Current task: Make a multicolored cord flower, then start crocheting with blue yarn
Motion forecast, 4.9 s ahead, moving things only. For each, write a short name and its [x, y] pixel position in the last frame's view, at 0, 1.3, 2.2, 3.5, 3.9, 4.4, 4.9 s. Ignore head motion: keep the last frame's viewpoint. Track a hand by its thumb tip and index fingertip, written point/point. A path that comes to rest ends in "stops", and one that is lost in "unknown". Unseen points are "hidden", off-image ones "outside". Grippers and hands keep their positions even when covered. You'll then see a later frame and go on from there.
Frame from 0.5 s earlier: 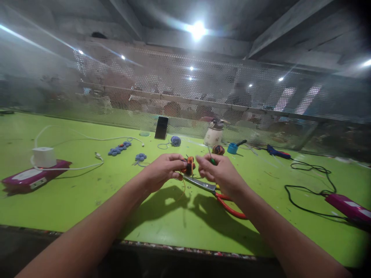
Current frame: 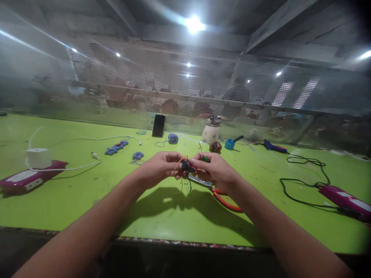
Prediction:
multicolored cord flower: [185, 167] [184, 160] stops
left hand: [188, 167]/[189, 165] [186, 161]/[180, 157] [183, 155]/[182, 155] [185, 160]/[184, 161] [184, 159]/[183, 160] [185, 158]/[183, 160] [185, 157]/[181, 158]
right hand: [187, 160]/[194, 166] [188, 158]/[191, 164] [191, 156]/[192, 160] [192, 154]/[195, 162] [199, 147]/[194, 157] [190, 158]/[193, 163] [186, 162]/[194, 168]

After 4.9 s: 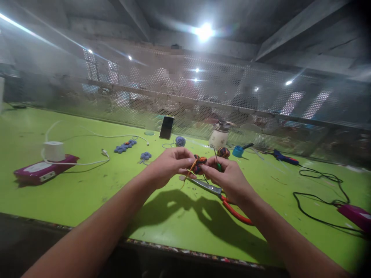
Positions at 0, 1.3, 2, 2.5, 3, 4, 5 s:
green-handled crochet hook: [219, 165] [218, 171] [218, 174] [214, 178] [212, 181] [212, 172] hidden
left hand: [199, 161]/[194, 162] [196, 155]/[191, 157] [196, 154]/[191, 156] [197, 153]/[191, 157] [195, 153]/[191, 157] [194, 160]/[192, 161] [193, 155]/[191, 160]
right hand: [199, 166]/[206, 173] [201, 169]/[202, 170] [203, 170]/[203, 172] [203, 173]/[200, 171] [203, 174]/[199, 173] [196, 169]/[197, 173] [203, 168]/[206, 180]

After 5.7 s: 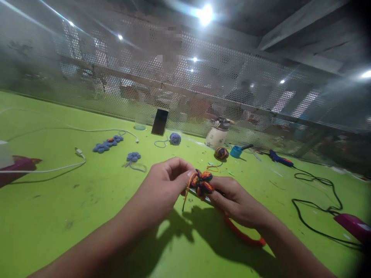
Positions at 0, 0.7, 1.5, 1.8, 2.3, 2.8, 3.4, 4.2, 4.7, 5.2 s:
multicolored cord flower: [201, 183] [205, 190] [206, 185] [204, 182] [204, 178] [200, 186] [198, 194] [195, 186] [197, 177] [196, 180]
left hand: [200, 172]/[197, 178] [203, 178]/[201, 184] [205, 177]/[200, 178] [201, 176]/[198, 179] [206, 179]/[198, 180] [202, 177]/[201, 183] [196, 191]/[198, 191] [191, 177]/[199, 177] [192, 167]/[195, 157] [195, 170]/[200, 170]
right hand: [206, 191]/[205, 201] [206, 194]/[205, 210] [208, 190]/[203, 200] [206, 185]/[202, 198] [204, 182]/[197, 193] [205, 190]/[203, 206] [204, 196]/[206, 212] [199, 187]/[202, 205] [199, 179]/[195, 188] [198, 185]/[196, 196]

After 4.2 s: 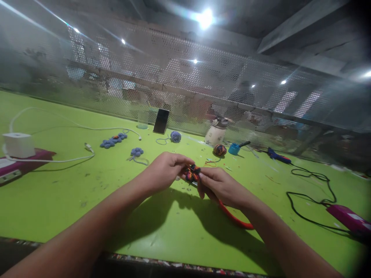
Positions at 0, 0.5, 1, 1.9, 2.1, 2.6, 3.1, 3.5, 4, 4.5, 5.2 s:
multicolored cord flower: [192, 174] [193, 165] [193, 167] [191, 167] [192, 168] [189, 170] [191, 177] [196, 175] [200, 178] [201, 176] [203, 174]
green-handled crochet hook: hidden hidden hidden hidden hidden [207, 179] [222, 180] [217, 186] [218, 201] [216, 200] [217, 174]
left hand: [189, 165]/[196, 166] [189, 155]/[193, 148] [192, 157]/[196, 158] [190, 158]/[194, 158] [191, 160]/[196, 161] [191, 163]/[195, 163] [195, 169]/[199, 169] [198, 166]/[203, 165] [200, 169]/[205, 165] [199, 168]/[198, 168] [205, 171]/[201, 174]
right hand: [196, 175]/[198, 190] [195, 166]/[192, 175] [194, 171]/[193, 181] [193, 168]/[193, 182] [193, 168]/[193, 184] [201, 174]/[198, 181] [213, 182]/[206, 178] [205, 180]/[204, 196] [207, 179]/[203, 192] [205, 180]/[203, 194] [204, 179]/[201, 187]

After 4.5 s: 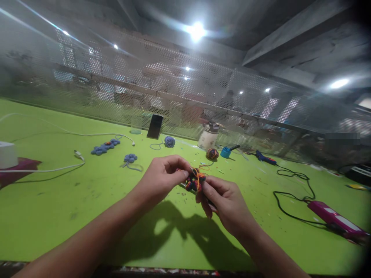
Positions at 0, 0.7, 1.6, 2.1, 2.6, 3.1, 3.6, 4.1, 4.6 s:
multicolored cord flower: [195, 181] [196, 178] [199, 185] [201, 194] [204, 202] [204, 209] [199, 211] [197, 207] [195, 197]
green-handled crochet hook: [210, 202] [210, 177] [217, 191] [226, 195] [232, 200] [235, 204] [233, 207] [231, 205] [227, 192]
left hand: [193, 173]/[192, 172] [198, 175]/[195, 178] [199, 180]/[195, 182] [201, 187]/[197, 191] [203, 200]/[200, 197] [202, 207]/[209, 193] [204, 208]/[209, 204] [202, 196]/[202, 199] [203, 191]/[200, 192]
right hand: [199, 184]/[197, 197] [198, 183]/[195, 191] [207, 192]/[202, 192] [217, 196]/[209, 192] [230, 202]/[217, 198] [236, 205]/[222, 200] [232, 206]/[223, 202] [232, 202]/[224, 199] [226, 194]/[225, 193]

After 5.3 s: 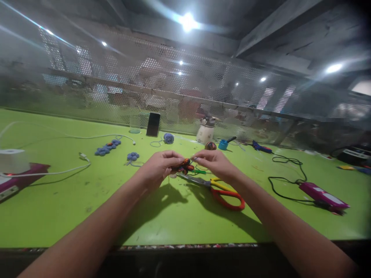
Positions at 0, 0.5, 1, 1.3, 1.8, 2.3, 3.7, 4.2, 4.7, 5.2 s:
multicolored cord flower: [185, 165] [182, 167] [184, 170] [183, 166] [186, 169] [189, 167] [186, 164] [181, 163] [186, 169] [188, 174]
right hand: [194, 162]/[190, 162] [191, 168]/[190, 170] [194, 163]/[198, 167] [193, 160]/[192, 164] [190, 164]/[191, 165] [195, 159]/[195, 163] [192, 172]/[196, 175] [194, 170]/[196, 174] [192, 172]/[194, 174] [211, 170]/[214, 171]

